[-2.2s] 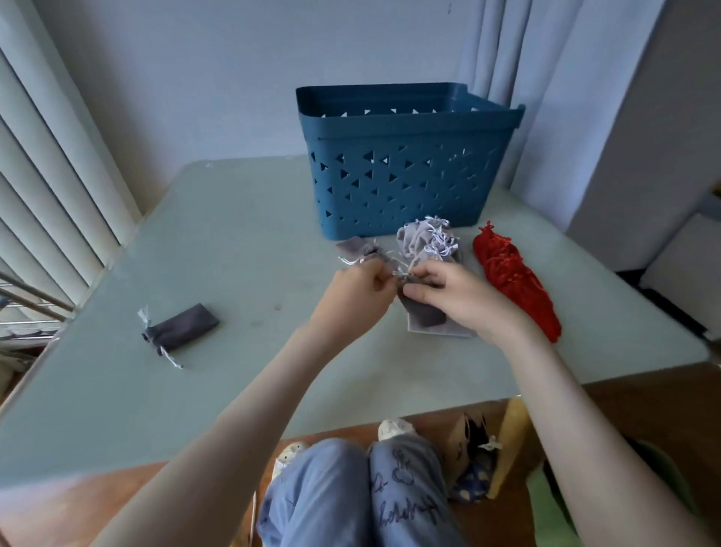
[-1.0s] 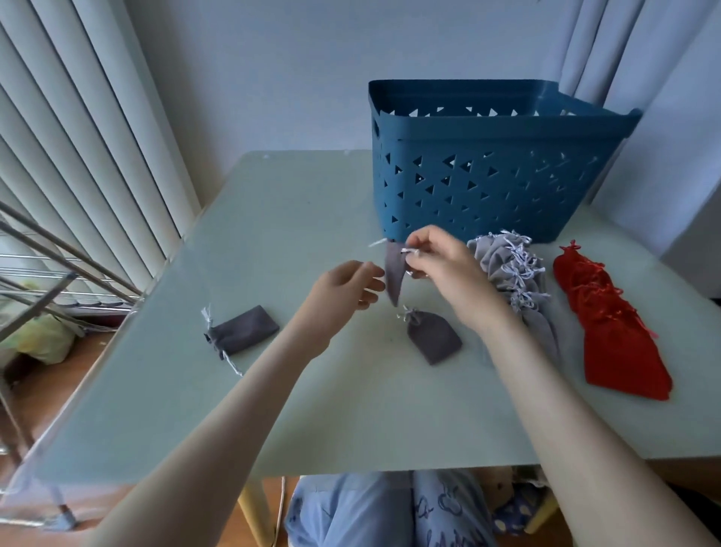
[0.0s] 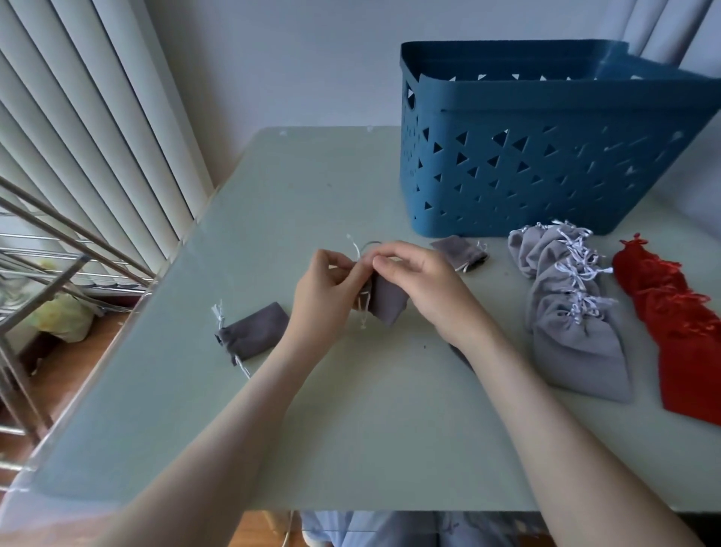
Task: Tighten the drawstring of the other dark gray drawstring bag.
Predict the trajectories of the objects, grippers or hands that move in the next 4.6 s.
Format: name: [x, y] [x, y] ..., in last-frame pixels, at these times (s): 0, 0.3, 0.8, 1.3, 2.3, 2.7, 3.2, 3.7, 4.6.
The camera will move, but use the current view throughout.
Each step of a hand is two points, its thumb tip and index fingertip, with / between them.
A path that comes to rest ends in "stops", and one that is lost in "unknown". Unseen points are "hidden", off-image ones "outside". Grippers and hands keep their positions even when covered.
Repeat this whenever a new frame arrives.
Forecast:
dark gray drawstring bag: [388, 297] [394, 273] [398, 281] [372, 305] [428, 345] [417, 326] [404, 333] [388, 331] [380, 328]
left hand: [366, 253]/[353, 268] [360, 249]/[370, 283] [356, 248]/[367, 293] [345, 237]/[354, 255] [406, 301]/[412, 308] [386, 275]/[398, 293] [380, 281]/[391, 294] [364, 256]/[372, 279] [365, 276]/[357, 279]
right hand: [374, 259]/[361, 263] [398, 247]/[382, 225] [427, 226]/[423, 219] [402, 239]/[414, 227] [385, 259]/[380, 229] [384, 259]/[400, 212] [390, 254]/[391, 278] [367, 281]/[369, 266] [381, 273]/[365, 264]

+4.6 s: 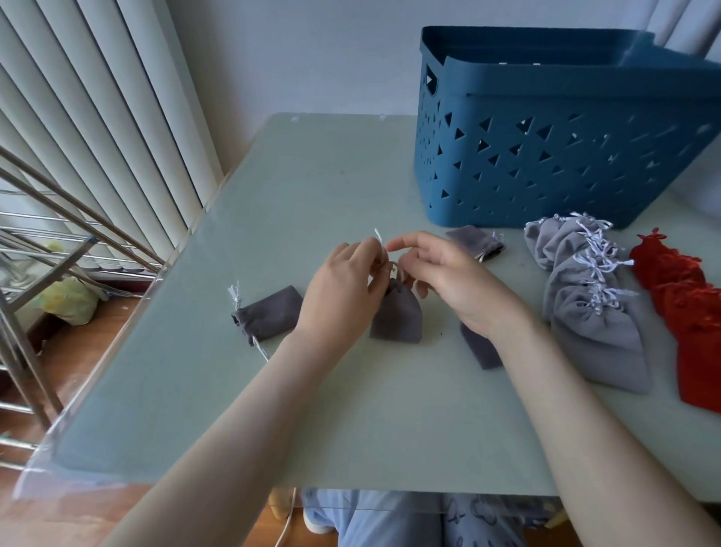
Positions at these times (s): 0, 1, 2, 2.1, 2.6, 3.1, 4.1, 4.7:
dark gray drawstring bag: [398, 314] [394, 297] [378, 299] [377, 293] [391, 307] [412, 304] [382, 295] [381, 312]
left hand: [383, 262]/[375, 265] [380, 252]/[378, 261] [388, 241]/[396, 249] [385, 243]/[393, 252] [387, 248]/[389, 265] [389, 259]/[398, 266] [385, 249]/[395, 258] [389, 257]/[376, 245]
right hand: [400, 259]/[384, 249] [423, 245]/[403, 237] [388, 258]/[387, 265] [393, 250]/[391, 255] [387, 260]/[374, 241] [393, 247]/[391, 251] [388, 263]/[381, 262] [404, 256]/[407, 279]

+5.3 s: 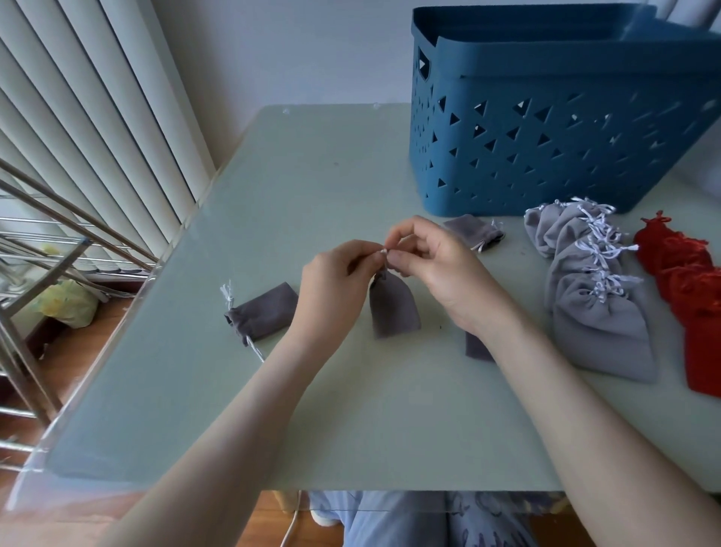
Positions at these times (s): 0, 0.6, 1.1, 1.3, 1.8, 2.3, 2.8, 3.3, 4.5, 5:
dark gray drawstring bag: [393, 306] [387, 303] [386, 302] [385, 298] [383, 298] [383, 289] [393, 289] [394, 293] [411, 298] [403, 298]
left hand: [379, 252]/[393, 260] [374, 249]/[381, 264] [376, 243]/[380, 253] [377, 241]/[382, 248] [371, 240]/[383, 245] [371, 237]/[387, 242] [384, 230]/[396, 242] [386, 238]/[395, 241] [379, 260]/[381, 259] [379, 253]/[374, 256]
right hand: [385, 255]/[386, 249] [383, 250]/[392, 254] [380, 253]/[374, 256] [376, 252]/[376, 260] [374, 252]/[379, 257] [377, 241]/[373, 247] [378, 249]/[375, 246] [387, 248]/[389, 250] [390, 254]/[386, 260] [389, 256]/[378, 253]

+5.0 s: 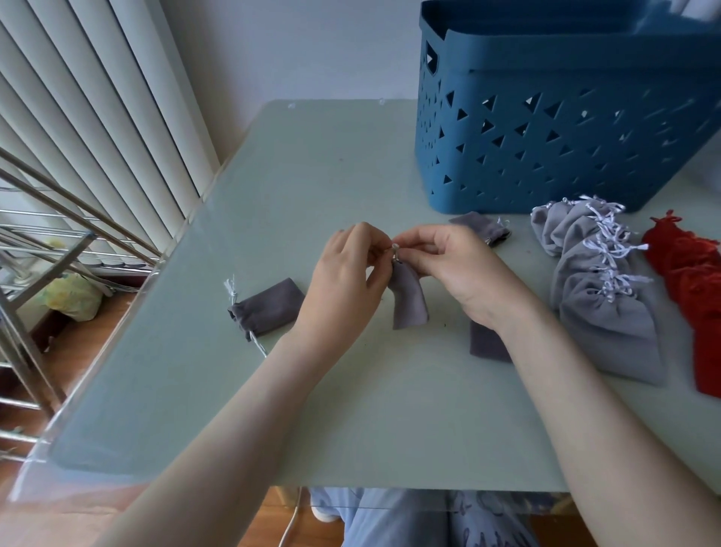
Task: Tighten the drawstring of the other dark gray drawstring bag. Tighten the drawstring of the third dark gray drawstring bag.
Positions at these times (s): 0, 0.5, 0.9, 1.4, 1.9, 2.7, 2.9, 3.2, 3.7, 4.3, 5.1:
dark gray drawstring bag: [408, 295] [408, 288] [407, 280] [392, 283] [412, 285] [401, 289] [403, 292] [411, 277] [398, 274] [407, 276] [484, 286]
left hand: [384, 249]/[379, 253] [374, 245]/[377, 252] [379, 242]/[383, 242] [387, 253]/[384, 235] [376, 261]/[379, 264] [381, 253]/[377, 261] [371, 260]/[375, 263] [366, 246]/[368, 258] [370, 231]/[355, 250] [373, 237]/[367, 259] [447, 267]/[435, 285]
right hand: [394, 253]/[383, 250] [392, 243]/[389, 240] [392, 232]/[390, 240] [395, 236]/[394, 237] [399, 239]/[401, 244] [395, 248]/[389, 251] [392, 251]/[389, 253] [395, 240]/[389, 252] [392, 230]/[382, 241] [393, 235]/[387, 247] [499, 278]/[488, 244]

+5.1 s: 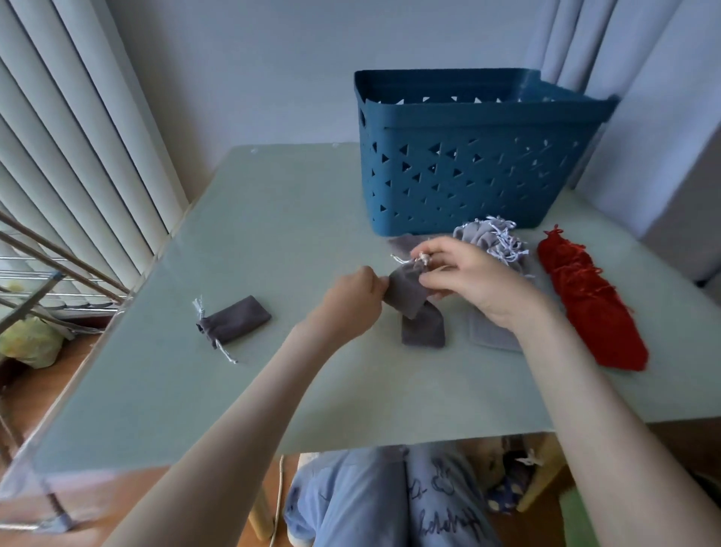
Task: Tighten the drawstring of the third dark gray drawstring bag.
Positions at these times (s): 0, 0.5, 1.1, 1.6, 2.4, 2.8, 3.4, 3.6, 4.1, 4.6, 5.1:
dark gray drawstring bag: [407, 289] [448, 321] [401, 293] stops
dark gray drawstring bag: [407, 245] [407, 245] [407, 245] [379, 256] [331, 268] [347, 269] [334, 271] [345, 281] [357, 288] [350, 303] [358, 293]
left hand: [380, 276]/[373, 293] [392, 300]/[385, 323] [375, 269]/[374, 292] [368, 234]/[355, 204] [315, 250]/[315, 274] [289, 244]/[294, 264] [312, 248]/[319, 240] [332, 256]/[338, 268] [353, 273]/[352, 289] [313, 245]/[329, 258] [324, 261]/[331, 260]
right hand: [417, 281]/[408, 256] [445, 305]/[421, 280] [440, 257]/[417, 228] [387, 223]/[375, 232] [358, 249]/[348, 250] [382, 242]/[371, 245] [364, 252]/[355, 250] [346, 251]/[342, 254] [330, 253]/[333, 261] [326, 280]/[324, 282] [335, 267]/[336, 272]

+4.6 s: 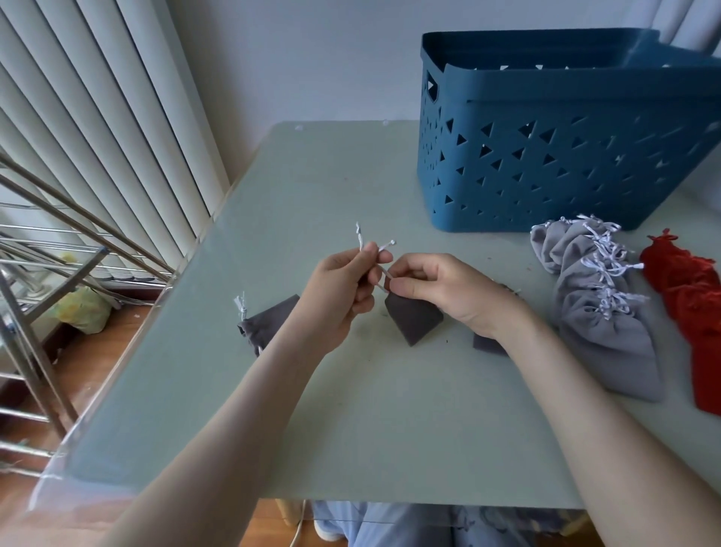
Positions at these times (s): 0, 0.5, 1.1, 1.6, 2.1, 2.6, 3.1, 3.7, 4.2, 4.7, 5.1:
dark gray drawstring bag: [413, 316] [423, 304] [421, 314] [380, 266] [386, 306] [393, 317] [398, 294] [432, 305] [408, 299] [395, 299] [396, 305]
left hand: [372, 243]/[390, 261] [382, 262]/[391, 262] [389, 265]/[382, 270] [336, 234]/[359, 255] [375, 242]/[378, 248] [382, 253]/[377, 256] [393, 253]/[387, 270] [402, 276]/[409, 292] [394, 256]/[399, 271] [380, 257]/[388, 272] [375, 260]/[378, 274]
right hand: [384, 285]/[382, 288] [395, 271]/[397, 277] [391, 269]/[384, 278] [434, 259]/[429, 270] [392, 268]/[392, 270] [388, 277]/[395, 278] [390, 267]/[389, 263] [397, 269]/[404, 266] [394, 260]/[379, 270] [391, 276]/[390, 277] [385, 283]/[390, 286]

